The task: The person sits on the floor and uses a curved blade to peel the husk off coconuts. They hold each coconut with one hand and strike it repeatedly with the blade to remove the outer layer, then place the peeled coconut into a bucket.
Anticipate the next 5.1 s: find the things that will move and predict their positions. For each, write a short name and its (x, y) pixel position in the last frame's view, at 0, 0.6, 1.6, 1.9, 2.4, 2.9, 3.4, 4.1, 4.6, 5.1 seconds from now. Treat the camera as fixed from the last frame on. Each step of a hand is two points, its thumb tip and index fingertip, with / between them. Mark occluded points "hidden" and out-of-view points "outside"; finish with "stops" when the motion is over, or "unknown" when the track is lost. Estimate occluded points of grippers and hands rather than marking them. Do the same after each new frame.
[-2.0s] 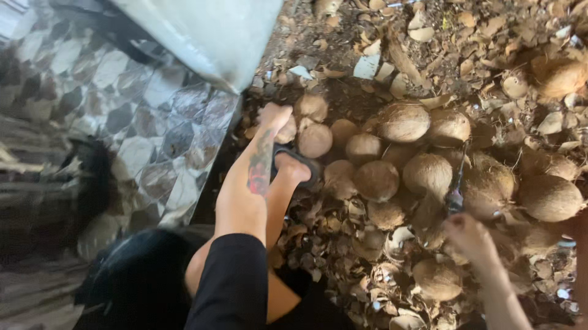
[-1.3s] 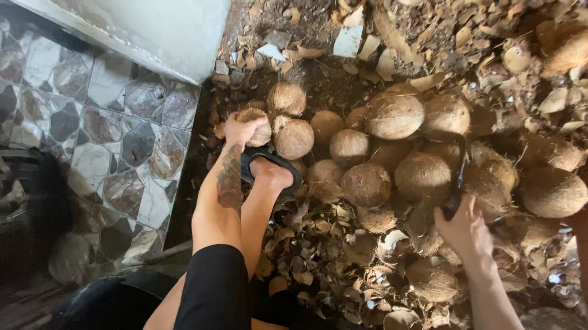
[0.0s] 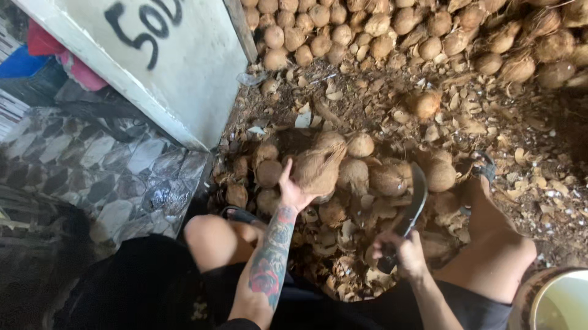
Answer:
brown coconut with fibrous tuft: (315, 172) (324, 217) (301, 228) (312, 234) (303, 235) (324, 253) (324, 243) (308, 228) (288, 223) (293, 226)
curved blade with dark handle: (413, 209) (445, 231) (338, 245) (405, 268) (370, 220) (359, 219) (371, 194) (410, 185) (477, 202) (372, 170)
left hand: (290, 161)/(315, 164) (312, 199)/(325, 202) (292, 213)/(309, 217) (301, 215)/(314, 224) (293, 219)/(306, 223) (331, 241)/(338, 238) (320, 237)/(343, 226) (303, 235)/(316, 212) (263, 214)/(285, 208) (275, 213)/(293, 209)
right hand: (381, 237)/(381, 242) (374, 253)/(378, 258) (338, 271)/(340, 278) (325, 255)/(329, 256) (345, 248)/(337, 241) (338, 250)/(334, 235) (334, 236)/(335, 229) (360, 214)/(366, 204) (464, 171)/(473, 164) (356, 188)/(369, 178)

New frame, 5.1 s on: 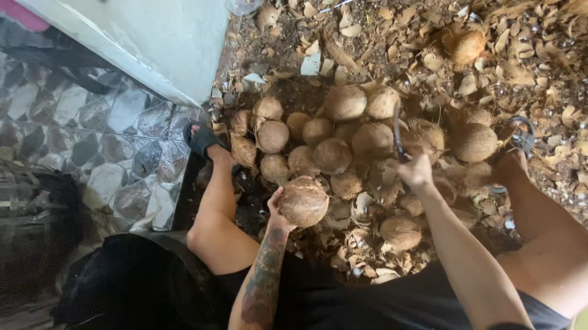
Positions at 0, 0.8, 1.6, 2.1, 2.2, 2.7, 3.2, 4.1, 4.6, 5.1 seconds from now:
brown coconut with fibrous tuft: (303, 203) (308, 201) (307, 202) (310, 197) (308, 195) (309, 198) (301, 197) (310, 201) (315, 208) (310, 207)
curved blade with dark handle: (399, 139) (359, 215) (389, 285) (334, 221) (342, 221) (339, 220) (364, 206) (400, 241) (352, 238) (365, 230)
left hand: (283, 189)/(303, 183) (287, 189)/(304, 186) (293, 188)/(309, 186) (291, 180)/(308, 183) (290, 185)/(309, 185) (291, 186)/(306, 187) (285, 190)/(302, 188) (292, 190)/(309, 192) (295, 189)/(314, 190) (290, 193)/(313, 192)
right hand: (380, 164)/(395, 152) (351, 266)/(358, 271) (352, 287)/(356, 274) (344, 274)/(344, 274) (339, 267)/(340, 266) (343, 263)/(348, 255) (355, 259)/(359, 265) (350, 271)/(349, 247) (347, 270)/(348, 274) (363, 259)/(368, 268)

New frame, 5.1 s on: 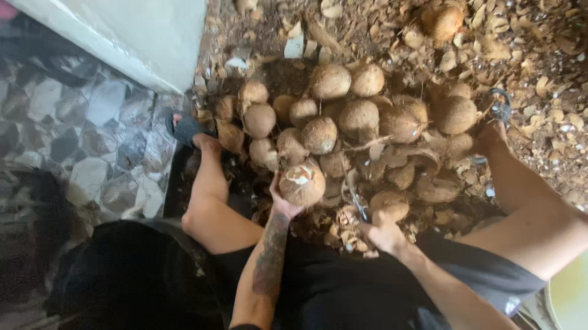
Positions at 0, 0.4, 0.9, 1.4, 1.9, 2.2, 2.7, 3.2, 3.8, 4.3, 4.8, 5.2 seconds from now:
curved blade with dark handle: (357, 202) (329, 200) (401, 217) (361, 184) (337, 204) (360, 185) (331, 191) (334, 199) (360, 209) (392, 215) (340, 195) (393, 211)
left hand: (282, 172)/(304, 170) (293, 172)/(309, 178) (289, 173)/(303, 173) (275, 169)/(293, 162) (288, 172)/(303, 168) (286, 171)/(300, 169) (291, 167)/(305, 165) (293, 169)/(309, 170) (280, 172)/(303, 167) (273, 170)/(297, 160) (303, 167)/(306, 161) (298, 171)/(304, 166)
right hand: (356, 229)/(362, 237) (351, 234)/(357, 234) (353, 238)/(352, 239) (353, 231)/(357, 236) (348, 241)/(345, 240) (354, 229)/(356, 230) (347, 247)/(352, 246) (346, 237)/(352, 237) (360, 236)/(363, 240) (361, 246)/(364, 251) (344, 236)/(348, 240) (352, 232)/(354, 236)

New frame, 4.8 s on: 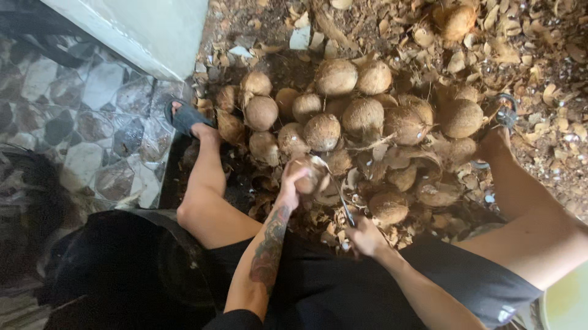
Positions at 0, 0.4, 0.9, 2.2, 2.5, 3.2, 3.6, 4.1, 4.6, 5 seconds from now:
brown coconut with fibrous tuft: (308, 175) (309, 175) (303, 172) (308, 171) (311, 176) (315, 186) (310, 178) (306, 172) (304, 175) (299, 171)
curved blade with dark handle: (341, 196) (395, 218) (357, 178) (356, 211) (349, 208) (357, 247) (419, 235) (351, 210) (341, 126) (312, 109)
left hand: (305, 165)/(307, 159) (299, 169)/(305, 164) (283, 168)/(298, 166) (296, 168)/(304, 157) (301, 164)/(310, 165) (297, 178)/(317, 170) (294, 167)/(311, 165) (283, 164)/(302, 165) (286, 165)/(301, 162) (281, 159)/(293, 163)
right hand: (343, 238)/(347, 242) (353, 237)/(355, 241) (355, 228)/(360, 232) (338, 272)/(345, 277) (345, 241)/(350, 246) (349, 270)/(354, 278) (361, 275)/(364, 284) (355, 248)/(358, 252) (347, 164)/(357, 152) (327, 135)/(333, 120)

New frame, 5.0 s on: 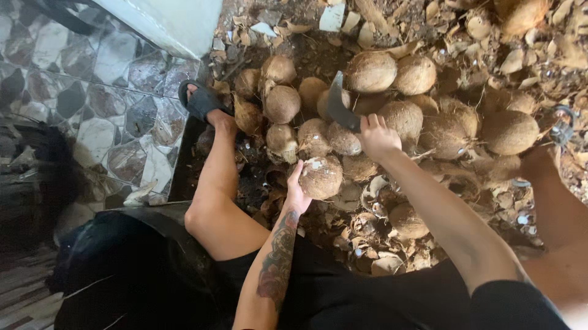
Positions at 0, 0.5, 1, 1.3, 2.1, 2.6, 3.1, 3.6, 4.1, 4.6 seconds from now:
brown coconut with fibrous tuft: (321, 178) (332, 180) (575, 249) outside outside outside outside hidden hidden hidden
curved blade with dark handle: (340, 105) (359, 120) (359, 120) (359, 120) (359, 120) (359, 120) (359, 120) (359, 120) (387, 114) (425, 105)
left hand: (302, 163)/(315, 168) (301, 162)/(324, 163) (493, 181)/(505, 191) outside outside outside (541, 200)/(533, 203) (295, 162)/(299, 169) (341, 156)/(323, 142) (369, 134)/(329, 128)
right hand: (355, 139)/(364, 123) (357, 159)/(360, 158) (521, 273)/outside outside outside outside outside (379, 164)/(378, 147) (354, 135)/(374, 117) (414, 162)/(421, 158)

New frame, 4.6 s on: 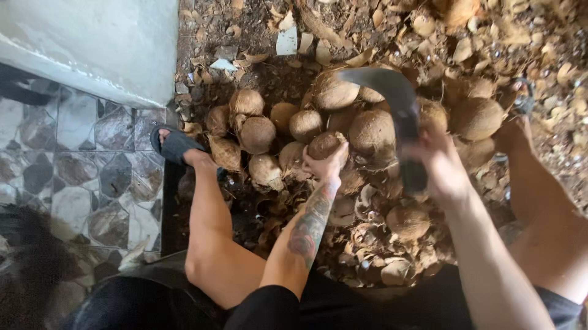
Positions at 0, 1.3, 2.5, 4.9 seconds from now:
curved blade with dark handle: (397, 110) (395, 286) (409, 232) (383, 245)
round brown coconut: (325, 148) (322, 204) (327, 217) (320, 212)
left hand: (350, 146)/(310, 148) (303, 197)/(315, 192) (300, 203)/(326, 196) (292, 204)/(309, 190)
right hand: (401, 167)/(406, 160) (391, 307)/(391, 313) (406, 296)/(408, 299) (388, 278)/(390, 276)

